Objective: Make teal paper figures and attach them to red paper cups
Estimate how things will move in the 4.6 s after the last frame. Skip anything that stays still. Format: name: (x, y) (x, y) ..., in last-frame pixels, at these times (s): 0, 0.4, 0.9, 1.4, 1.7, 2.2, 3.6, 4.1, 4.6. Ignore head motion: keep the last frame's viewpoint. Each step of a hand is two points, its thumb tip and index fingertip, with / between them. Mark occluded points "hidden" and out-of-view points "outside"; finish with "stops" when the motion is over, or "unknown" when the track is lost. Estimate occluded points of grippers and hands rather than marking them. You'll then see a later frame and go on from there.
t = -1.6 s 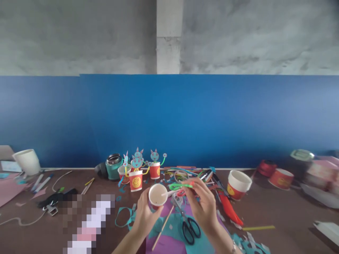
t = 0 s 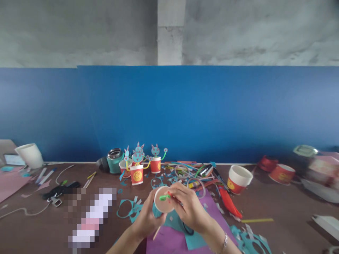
red paper cup with gold emblem: (164, 201) (162, 200) (164, 201) (165, 204) (166, 208) (167, 208) (157, 195) (158, 195) (170, 208)
green bendy straw: (164, 198) (163, 198) (164, 200) (166, 196) hidden hidden (161, 205) (166, 214) (175, 227)
red bendy straw: (171, 195) (169, 196) (173, 202) (175, 201) (177, 202) hidden (154, 186) (153, 184) (174, 192)
left hand: (164, 211)/(164, 190) (164, 210)/(163, 189) (168, 212)/(165, 189) (170, 214)/(168, 192) (171, 219)/(169, 193) (173, 222)/(171, 192) (159, 203)/(150, 187) (159, 202)/(154, 186) (168, 221)/(169, 195)
right hand: (170, 198)/(165, 199) (171, 198)/(165, 201) (167, 201)/(165, 205) (168, 197)/(162, 197) (171, 202)/(170, 210) (171, 202)/(169, 213) (172, 220)/(176, 223) (167, 210)/(178, 224) (171, 188)/(171, 196)

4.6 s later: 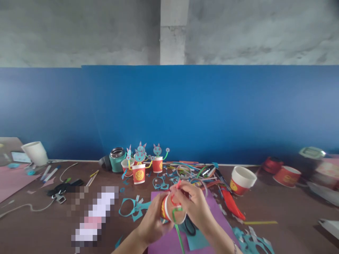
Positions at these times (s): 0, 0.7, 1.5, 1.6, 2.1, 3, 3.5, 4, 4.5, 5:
red paper cup with gold emblem: (172, 208) (167, 202) (169, 205) (169, 205) (170, 206) (171, 206) (173, 211) (161, 198) (161, 199) (170, 209)
green bendy straw: (177, 227) (181, 230) (184, 235) (183, 234) (185, 232) (186, 233) (174, 234) (141, 205) (140, 207) (153, 209)
red bendy straw: (176, 192) (170, 213) (175, 219) (174, 219) (175, 219) (177, 217) (170, 201) (170, 190) (178, 186) (175, 200)
left hand: (170, 221)/(171, 195) (168, 210)/(164, 191) (171, 215)/(168, 194) (170, 214)/(168, 194) (170, 215)/(169, 193) (171, 213)/(170, 193) (174, 223)/(172, 197) (170, 204)/(167, 196) (170, 205)/(169, 198) (179, 225)/(179, 200)
right hand: (173, 188)/(173, 196) (173, 203)/(172, 214) (178, 201)/(175, 210) (177, 200)/(176, 210) (177, 199)/(178, 209) (177, 199)/(179, 211) (175, 185)/(176, 195) (172, 185)/(173, 192) (184, 174)/(184, 178) (174, 201)/(174, 206)

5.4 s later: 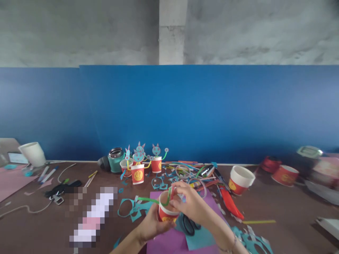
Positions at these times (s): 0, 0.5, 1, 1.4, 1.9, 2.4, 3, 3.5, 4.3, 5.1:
red paper cup with gold emblem: (168, 208) (168, 207) (169, 207) (160, 198) (167, 207) (174, 210) (179, 188) (184, 203) (177, 213) (179, 216)
green bendy straw: (151, 200) (150, 197) (150, 196) (141, 191) (146, 194) (153, 189) (163, 168) (166, 171) (178, 181) (177, 181)
red bendy straw: (173, 194) (174, 193) (174, 190) (176, 184) (176, 185) (176, 180) (194, 169) (191, 171) (183, 185) (189, 182)
left hand: (176, 225)/(177, 208) (175, 224)/(179, 203) (174, 223)/(176, 202) (164, 203)/(163, 188) (170, 215)/(170, 192) (165, 181)/(168, 176) (167, 176)/(166, 172) (167, 175)/(167, 181) (176, 181)/(175, 186) (173, 182)/(174, 186)
right hand: (172, 201)/(171, 202) (171, 199)/(170, 198) (171, 187)/(173, 202) (180, 183)/(180, 179) (172, 185)/(172, 197) (178, 180)/(178, 192) (194, 171)/(186, 175) (191, 173)/(185, 177) (179, 185)/(187, 200) (182, 183)/(183, 193)

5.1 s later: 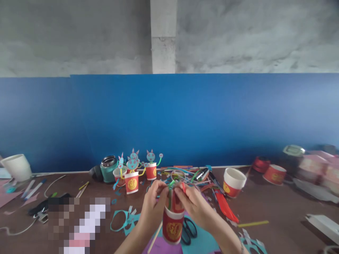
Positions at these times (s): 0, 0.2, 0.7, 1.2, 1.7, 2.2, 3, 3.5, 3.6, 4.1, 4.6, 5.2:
red paper cup with gold emblem: (173, 224) (172, 227) (173, 222) (173, 220) (174, 210) (173, 224) (175, 210) (175, 222) (177, 220) (178, 218) (174, 219) (179, 216)
green bendy straw: (171, 188) (173, 189) (171, 186) (159, 193) (151, 194) (158, 194) (163, 187) (169, 196) (170, 197) (170, 198) (168, 198) (160, 197)
red bendy straw: (183, 188) (181, 190) (186, 189) (188, 186) (186, 174) (172, 190) (178, 186) (175, 191) (176, 191) (174, 188) (173, 190) (175, 191)
left hand: (167, 189)/(168, 192) (168, 190)/(170, 194) (167, 187)/(168, 188) (175, 193)/(173, 200) (168, 187)/(168, 192) (174, 196)/(175, 204) (160, 181)/(161, 183) (168, 189)/(168, 191) (168, 187)/(168, 189) (172, 193)/(172, 191) (171, 190)/(171, 192) (172, 192)/(172, 197)
right hand: (176, 190)/(177, 200) (176, 194)/(173, 197) (179, 186)/(178, 193) (177, 188)/(175, 184) (181, 179)/(177, 184) (174, 191)/(179, 208) (178, 182)/(182, 198) (173, 191)/(178, 204) (173, 190)/(176, 200) (172, 191)/(172, 194) (173, 192)/(176, 205) (174, 193)/(183, 211)

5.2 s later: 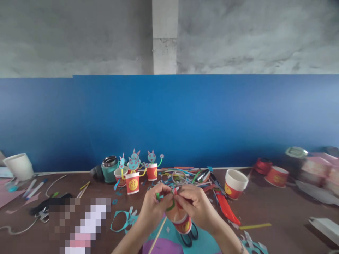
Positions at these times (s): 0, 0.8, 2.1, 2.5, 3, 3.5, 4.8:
red paper cup with gold emblem: (180, 217) (167, 207) (169, 189) (155, 190) (151, 187) stops
green bendy straw: (162, 198) (147, 188) (155, 181) (145, 183) (141, 182) (139, 175) (139, 175)
red bendy straw: (176, 192) (170, 186) (178, 175) (164, 176) (159, 174) (156, 171) (156, 171)
black-handled scissors: (189, 234) (189, 234) (189, 234) (183, 228) (187, 218) (193, 216) (197, 217)
thin wooden stick: (158, 234) (158, 234) (158, 234) (158, 234) (158, 234) (162, 225) (161, 205)
left hand: (174, 193)/(173, 198) (162, 181)/(160, 183) (173, 198)/(163, 173) (158, 194)/(155, 179) (152, 191)/(150, 186) (163, 237)/(169, 217) (155, 243)/(155, 215)
right hand: (175, 194)/(185, 212) (176, 194)/(171, 186) (179, 183)/(178, 182) (194, 231)/(185, 222) (196, 223)/(187, 216) (189, 204)/(186, 201) (171, 208)/(170, 206)

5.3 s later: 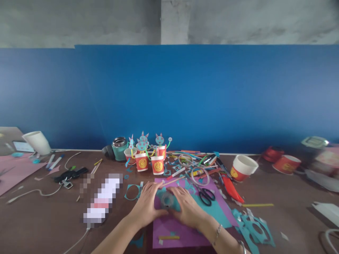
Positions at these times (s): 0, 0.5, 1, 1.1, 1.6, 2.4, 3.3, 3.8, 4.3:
clear tape roll: (167, 200) (167, 199) (166, 198) (165, 198) (159, 188) (165, 201) (167, 202) stops
left hand: (167, 214)/(164, 184) (156, 199)/(165, 185) (165, 210)/(166, 188) (164, 207)/(166, 189) (158, 187)/(164, 186) (166, 212)/(167, 194) (166, 214)/(167, 189) (165, 216)/(166, 193) (163, 216)/(165, 193)
right hand: (170, 211)/(167, 192) (171, 207)/(166, 189) (172, 207)/(166, 188) (174, 207)/(166, 188) (180, 199)/(170, 188) (185, 188)/(179, 182) (173, 169)/(170, 170) (169, 178)/(169, 177) (178, 173)/(171, 159)

